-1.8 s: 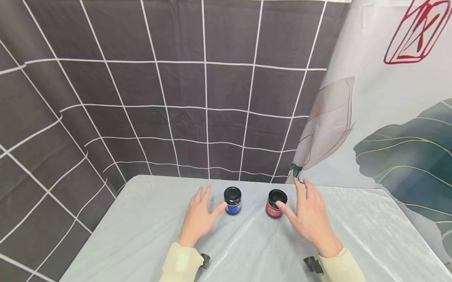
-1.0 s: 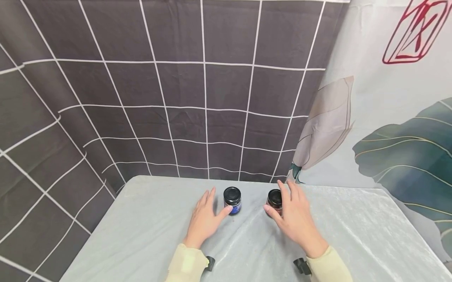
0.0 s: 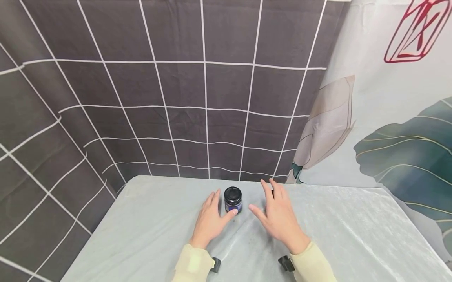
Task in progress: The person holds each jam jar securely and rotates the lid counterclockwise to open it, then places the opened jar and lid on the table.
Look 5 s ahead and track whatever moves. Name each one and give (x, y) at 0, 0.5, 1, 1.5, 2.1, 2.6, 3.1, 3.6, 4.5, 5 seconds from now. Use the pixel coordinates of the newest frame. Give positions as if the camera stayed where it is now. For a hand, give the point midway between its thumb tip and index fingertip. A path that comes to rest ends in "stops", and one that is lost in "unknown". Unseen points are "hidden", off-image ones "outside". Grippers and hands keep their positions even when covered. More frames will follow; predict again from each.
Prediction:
right hand: (259, 194) (252, 194) (245, 193) (241, 194) (238, 193) (234, 192) stops

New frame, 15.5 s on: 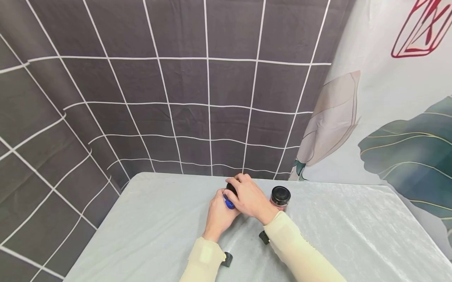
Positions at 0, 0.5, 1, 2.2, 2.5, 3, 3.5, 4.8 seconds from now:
glass jam jar with blue label: (230, 201) (229, 200) (229, 198) (227, 196) (226, 196) (225, 196) (224, 196) (221, 195)
black jar lid with white inside: (232, 189) (233, 188) (234, 185) (239, 182) (240, 182) (241, 183) (243, 183) (244, 186)
left hand: (238, 199) (237, 199) (235, 199) (231, 198) (230, 198) (229, 198) stops
right hand: (228, 187) (229, 187) (231, 183) (239, 180) (240, 180) (240, 182) (242, 181) (241, 186)

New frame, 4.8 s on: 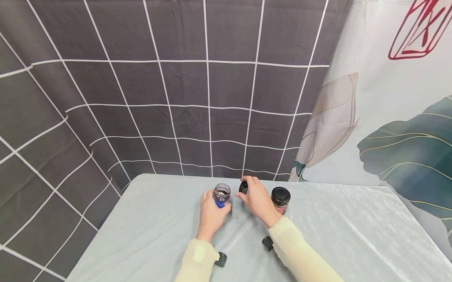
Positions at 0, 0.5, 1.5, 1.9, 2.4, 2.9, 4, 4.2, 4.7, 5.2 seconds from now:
black jar lid with white inside: (244, 187) (243, 189) (241, 192) (240, 195) (238, 198) (239, 199) stops
right hand: (241, 187) (241, 189) (240, 192) (239, 195) (238, 198) (239, 199) stops

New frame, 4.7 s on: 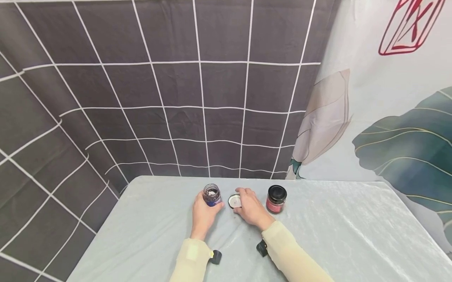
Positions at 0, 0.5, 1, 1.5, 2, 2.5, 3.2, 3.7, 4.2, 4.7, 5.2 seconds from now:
left hand: (216, 198) (215, 197) (213, 195) (210, 192) (209, 190) (210, 187) (217, 184) (223, 184) (229, 186) (236, 188) (244, 191)
right hand: (238, 201) (239, 200) (240, 196) (241, 193) (242, 190) (245, 187) (252, 184) (256, 182) (264, 182) (272, 182) (276, 184)

